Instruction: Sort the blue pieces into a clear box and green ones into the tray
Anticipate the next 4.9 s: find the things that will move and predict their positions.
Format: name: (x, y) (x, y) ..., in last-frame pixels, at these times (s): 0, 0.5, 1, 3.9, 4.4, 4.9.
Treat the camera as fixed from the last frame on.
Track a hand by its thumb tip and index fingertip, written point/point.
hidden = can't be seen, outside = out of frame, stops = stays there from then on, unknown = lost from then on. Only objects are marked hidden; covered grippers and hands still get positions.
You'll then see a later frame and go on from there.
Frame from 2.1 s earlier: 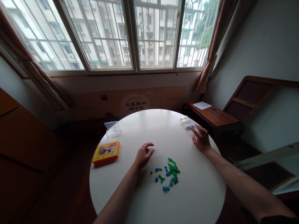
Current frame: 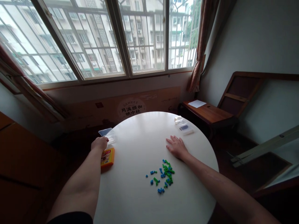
clear plastic box with hinged lid: (107, 135) (109, 134) (110, 133) (154, 151) stops

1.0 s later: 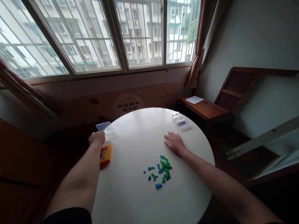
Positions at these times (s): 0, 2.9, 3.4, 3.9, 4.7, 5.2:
clear plastic box with hinged lid: (106, 130) (151, 147) stops
left hand: (107, 134)/(104, 132) (150, 163)/(150, 163) (151, 168)/(151, 166) (150, 166)/(150, 165) (140, 149)/(142, 147) (144, 148)/(146, 148)

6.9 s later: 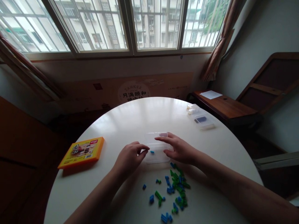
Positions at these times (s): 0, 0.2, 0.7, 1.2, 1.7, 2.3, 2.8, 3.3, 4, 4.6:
small blue brick: (152, 152) (153, 152) (152, 152) (157, 154) (157, 154) (158, 157) (156, 157) (156, 156) (156, 154) (152, 152)
left hand: (148, 151)/(151, 150) (151, 151)/(153, 150) (152, 150)/(153, 150) (152, 155)/(153, 146) (153, 163)/(151, 138) (156, 167)/(154, 141) (156, 166)/(155, 140) (157, 166)/(155, 141) (156, 164)/(154, 139) (156, 163)/(155, 139)
right hand: (166, 151)/(154, 139) (165, 151)/(154, 139) (165, 151)/(154, 139) (170, 149)/(157, 139) (169, 148)/(159, 138) (161, 156)/(161, 159) (162, 155)/(157, 158) (160, 156)/(161, 158) (166, 156)/(160, 158) (161, 156)/(156, 156)

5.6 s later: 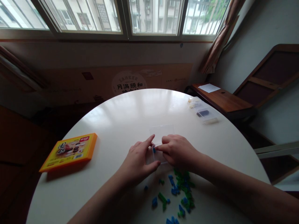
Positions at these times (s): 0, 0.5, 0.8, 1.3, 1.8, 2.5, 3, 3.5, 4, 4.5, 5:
small blue brick: (177, 166) (177, 166) (177, 166) (177, 166) (177, 166) (177, 166) (176, 164) (166, 153) (162, 151) (157, 150) (155, 149)
right hand: (160, 152)/(159, 153) (162, 152)/(159, 155) (162, 153)/(159, 156) (162, 152)/(158, 154) (178, 173)/(175, 180) (186, 168)/(194, 176) (181, 165)/(184, 171) (170, 156)/(167, 156) (167, 151)/(165, 153) (164, 153)/(162, 156) (162, 153)/(160, 155)

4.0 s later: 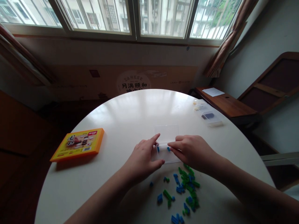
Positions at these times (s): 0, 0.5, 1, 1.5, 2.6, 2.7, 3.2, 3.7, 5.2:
small blue brick: (168, 149) (164, 147) (161, 147) stops
left hand: (163, 161)/(161, 135) (164, 161)/(161, 135) (163, 161)/(161, 135) (163, 161)/(161, 135) (163, 161)/(161, 135) (163, 160)/(161, 134) (165, 159)/(160, 147) (160, 166)/(148, 169) (157, 203)/(154, 204)
right hand: (173, 149)/(170, 151) (169, 151)/(167, 154) (168, 151)/(165, 153) (167, 150)/(164, 153) (168, 150)/(164, 153) (168, 150)/(164, 152) (186, 155)/(178, 155) (193, 168)/(188, 173) (183, 175)/(181, 182)

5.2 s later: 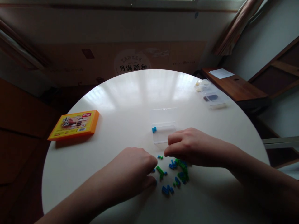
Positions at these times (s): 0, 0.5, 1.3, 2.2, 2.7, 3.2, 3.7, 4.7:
small blue brick: (166, 190) (166, 190) (157, 146) (161, 131) (162, 132) (161, 133) (157, 129) (156, 129)
left hand: (147, 177)/(145, 178) (159, 192)/(156, 192) (154, 150)/(156, 153) (163, 135)/(166, 133) (153, 136)/(149, 135) (155, 140)/(149, 136) stops
right hand: (174, 154)/(171, 160) (173, 138)/(170, 139) (172, 149)/(164, 150) (164, 134)/(160, 128) (164, 135)/(160, 134) (165, 135)/(162, 137) (163, 132)/(161, 135) (161, 131)/(157, 133)

